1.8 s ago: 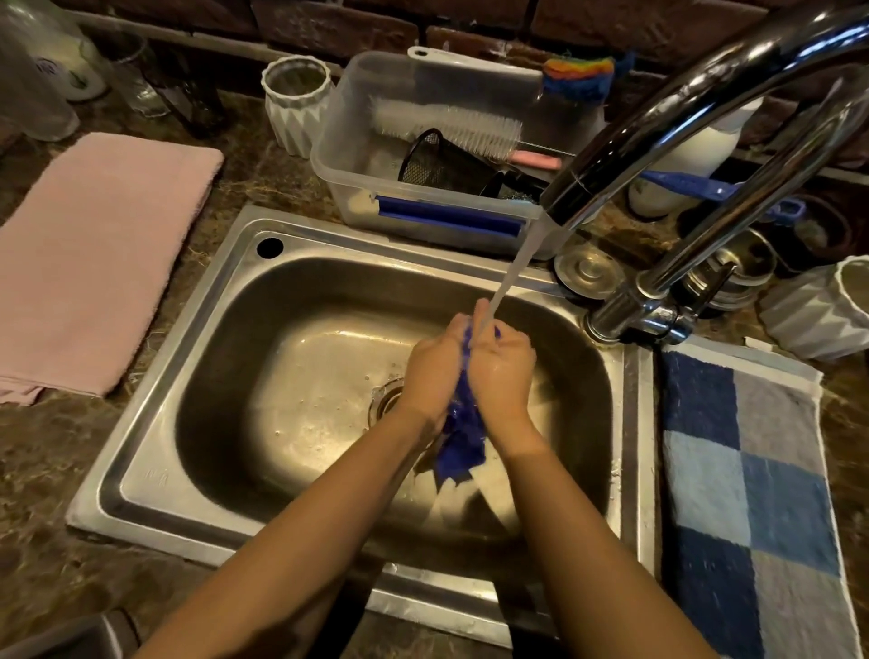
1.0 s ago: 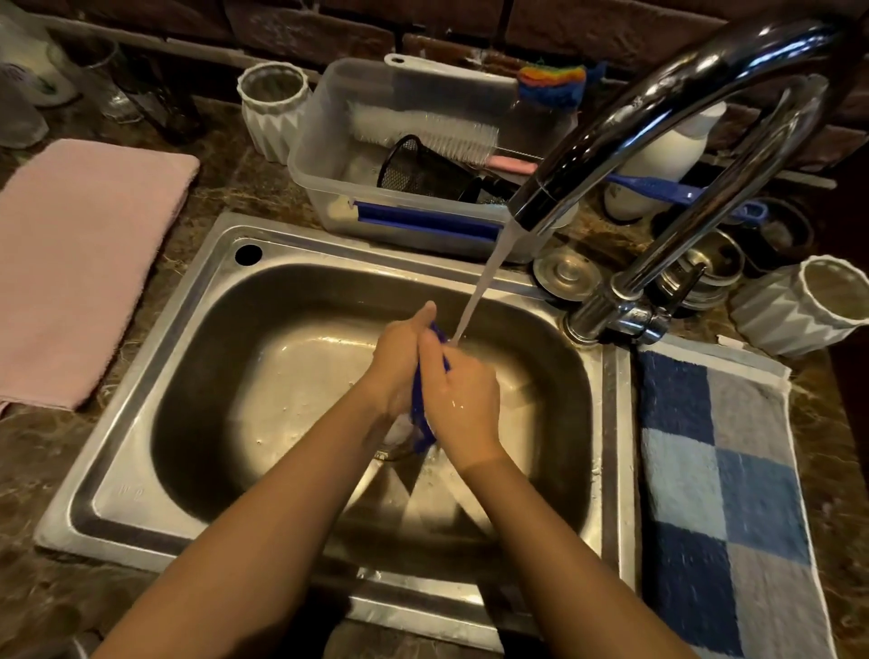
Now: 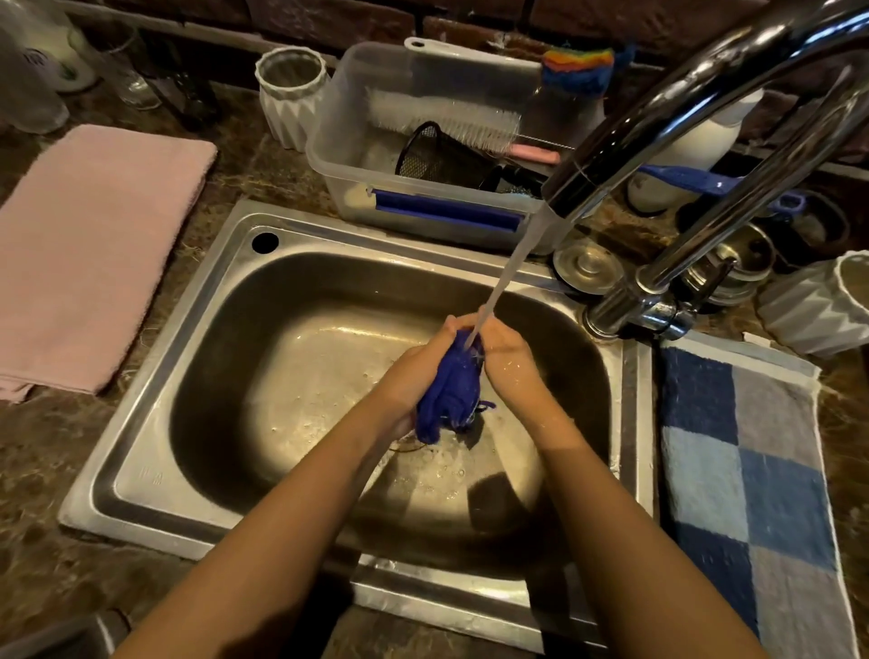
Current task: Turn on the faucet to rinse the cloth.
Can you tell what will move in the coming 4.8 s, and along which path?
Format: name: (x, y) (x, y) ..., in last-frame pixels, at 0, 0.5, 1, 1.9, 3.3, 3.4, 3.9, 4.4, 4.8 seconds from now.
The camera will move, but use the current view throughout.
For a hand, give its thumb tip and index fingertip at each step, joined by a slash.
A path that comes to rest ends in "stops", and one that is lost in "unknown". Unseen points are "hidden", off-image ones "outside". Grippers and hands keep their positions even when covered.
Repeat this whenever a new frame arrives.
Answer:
blue cloth: (454, 387) (467, 377) (459, 387) (456, 391) (450, 383) (460, 387) (445, 376) (449, 379) (435, 387)
left hand: (455, 319)/(478, 344) (439, 324)/(433, 345) (441, 334)/(469, 348) (472, 352)/(462, 347) (450, 328)/(465, 348) (448, 339)/(463, 353) (446, 324)/(439, 325) (452, 373)/(455, 369) (433, 311)/(447, 345)
right hand: (470, 310)/(450, 331) (479, 331)/(470, 347) (481, 314)/(458, 337) (482, 292)/(459, 326) (461, 314)/(452, 346) (486, 314)/(472, 328) (470, 359)/(454, 353) (482, 316)/(460, 341) (425, 334)/(441, 354)

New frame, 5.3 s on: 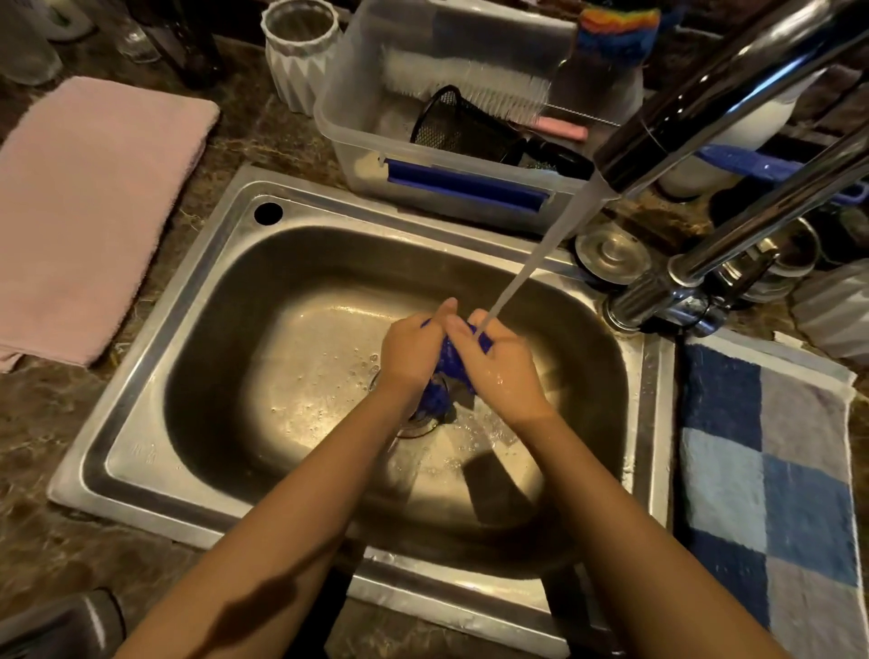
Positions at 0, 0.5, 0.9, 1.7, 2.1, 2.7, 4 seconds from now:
blue cloth: (447, 367) (459, 375) (461, 354) (460, 359) (455, 365) (478, 382) (491, 352)
left hand: (452, 296)/(461, 331) (467, 323)/(470, 355) (447, 337)/(448, 351) (431, 373)/(429, 366) (402, 310)/(420, 321) (505, 299)/(517, 307) (494, 299)/(489, 311)
right hand: (451, 312)/(452, 342) (459, 304)/(461, 332) (482, 327)/(472, 333) (509, 280)/(488, 289) (534, 272)/(504, 286) (526, 261)/(488, 288) (504, 285)/(486, 315)

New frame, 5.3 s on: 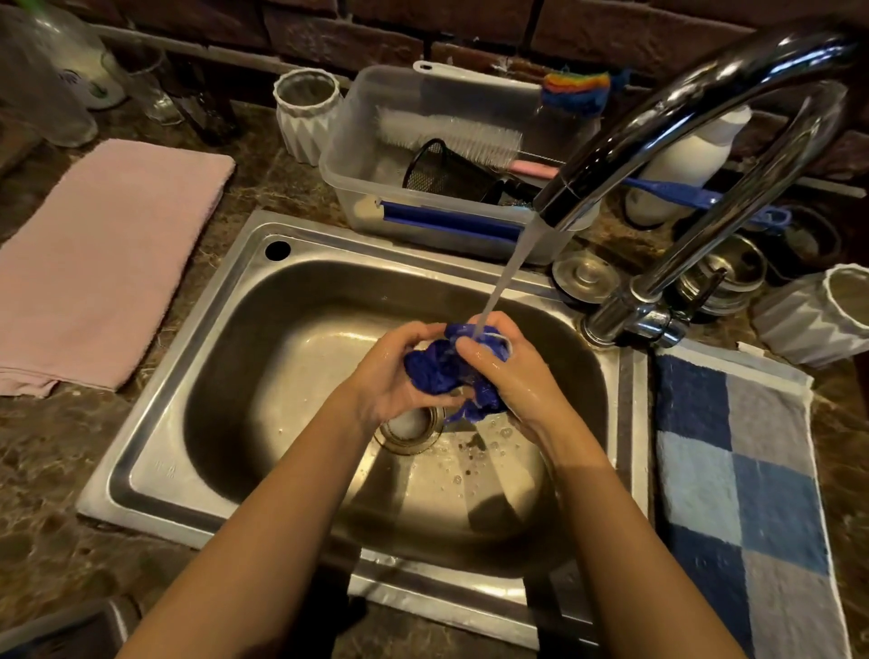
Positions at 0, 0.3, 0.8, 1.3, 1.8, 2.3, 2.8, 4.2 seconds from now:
blue cloth: (452, 370) (448, 371) (464, 376) (444, 402) (447, 362) (459, 376) (443, 409) (442, 385)
left hand: (446, 339)/(463, 338) (454, 321)/(473, 341) (458, 342)/(473, 364) (457, 323)/(478, 345) (429, 316)/(458, 341) (451, 345)/(468, 363) (457, 328)/(480, 349) (409, 332)/(430, 324)
right hand: (456, 341)/(460, 329) (457, 337)/(458, 348) (477, 303)/(467, 327) (457, 308)/(446, 335) (460, 312)/(445, 319) (479, 295)/(466, 335) (454, 309)/(444, 345) (513, 368)/(513, 362)

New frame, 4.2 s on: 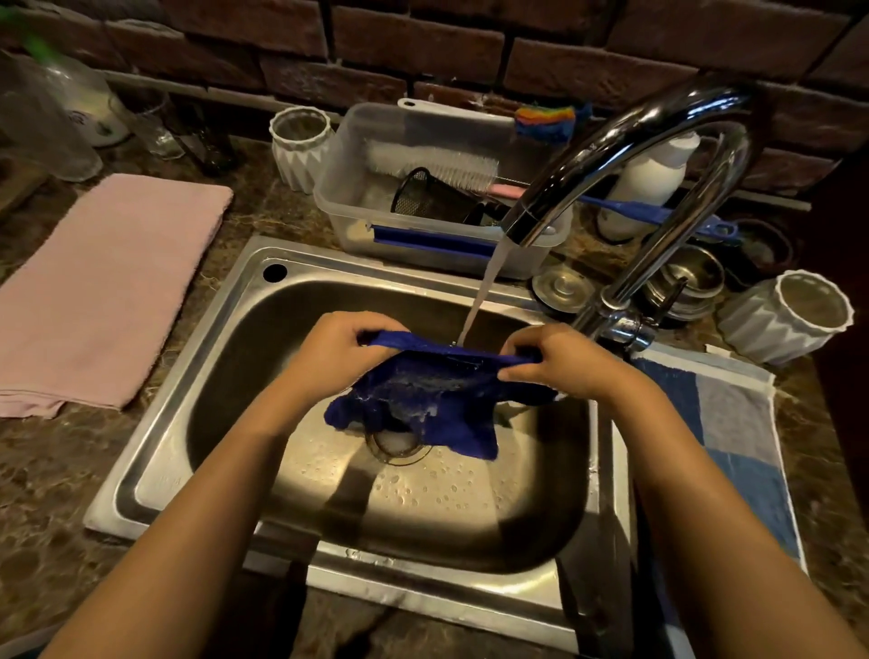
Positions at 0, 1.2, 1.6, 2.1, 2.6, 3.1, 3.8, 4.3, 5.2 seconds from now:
blue cloth: (432, 391) (451, 366) (442, 398) (453, 357) (444, 400) (437, 384) (427, 386) (444, 411) (442, 411)
left hand: (400, 343)/(418, 334) (441, 327)/(449, 335) (438, 315)/(453, 333) (430, 307)/(442, 320) (434, 341)/(457, 358) (429, 345)/(430, 357) (398, 388)/(406, 387) (442, 380)/(450, 394) (442, 373)/(456, 386)
right hand: (498, 374)/(498, 369) (457, 331)/(454, 324) (443, 327)/(441, 349) (479, 311)/(462, 328) (449, 329)/(438, 361) (471, 357)/(438, 397) (452, 347)/(444, 372) (457, 331)/(450, 364) (447, 347)/(437, 374)

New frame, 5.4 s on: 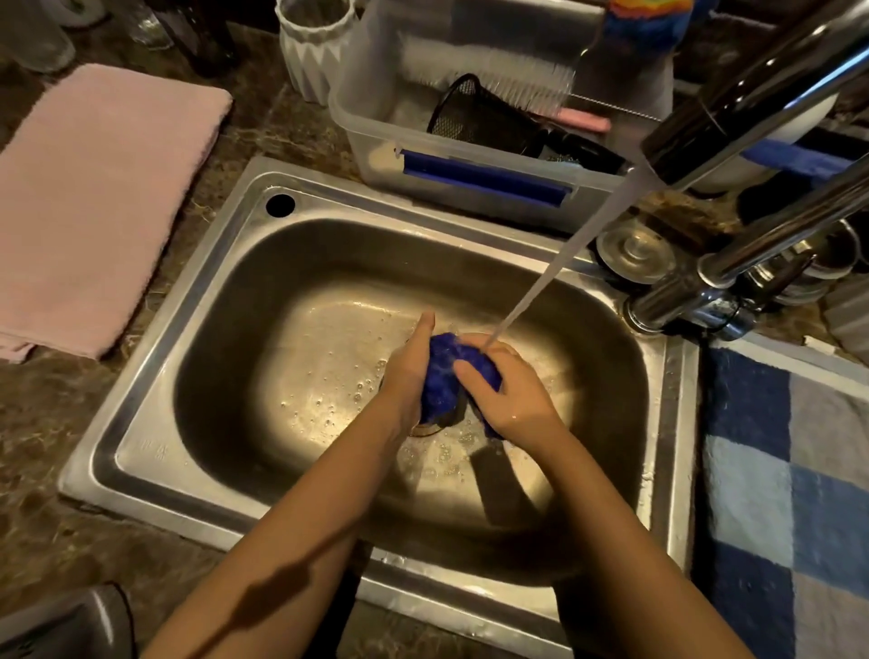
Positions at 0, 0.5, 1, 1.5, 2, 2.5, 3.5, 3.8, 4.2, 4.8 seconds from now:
blue cloth: (448, 378) (445, 388) (465, 382) (457, 361) (458, 361) (469, 361) (482, 373) (472, 363) (471, 346) (470, 388)
left hand: (445, 305)/(461, 347) (446, 315)/(464, 354) (463, 323)/(477, 353) (425, 311)/(450, 339) (459, 314)/(473, 331) (454, 312)/(459, 330) (453, 397)/(478, 360) (463, 336)/(471, 360) (428, 288)/(445, 291) (477, 302)/(505, 329)
right hand: (453, 360)/(445, 351) (450, 338)/(453, 377) (494, 317)/(487, 333) (495, 314)/(494, 310) (486, 313)/(484, 311) (489, 317)/(476, 333) (484, 316)/(484, 313) (490, 322)/(477, 315) (520, 316)/(508, 311) (499, 276)/(479, 315)

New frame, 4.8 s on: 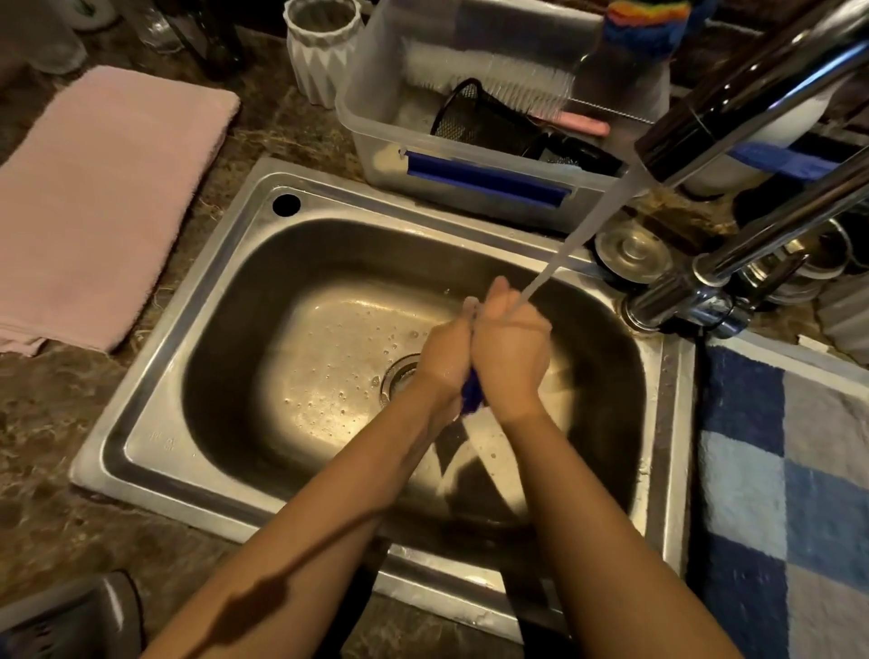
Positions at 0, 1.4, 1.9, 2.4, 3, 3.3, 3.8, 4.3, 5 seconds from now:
blue cloth: (471, 385) (453, 351) (472, 364) (478, 359) (463, 350) (475, 341) (487, 351) (497, 371) (485, 376)
left hand: (478, 300)/(505, 327) (456, 277)/(449, 288) (460, 291)/(462, 300) (468, 305)/(467, 316) (455, 312)/(477, 341) (462, 287)/(475, 322) (448, 286)/(463, 310) (469, 323)/(491, 346) (464, 328)/(464, 323)
right hand: (500, 275)/(480, 313) (471, 305)/(448, 298) (494, 320)/(485, 311) (502, 293)/(485, 324) (460, 309)/(462, 305) (490, 308)/(485, 339) (515, 316)/(477, 335) (531, 359)/(517, 332) (515, 337)/(504, 332)

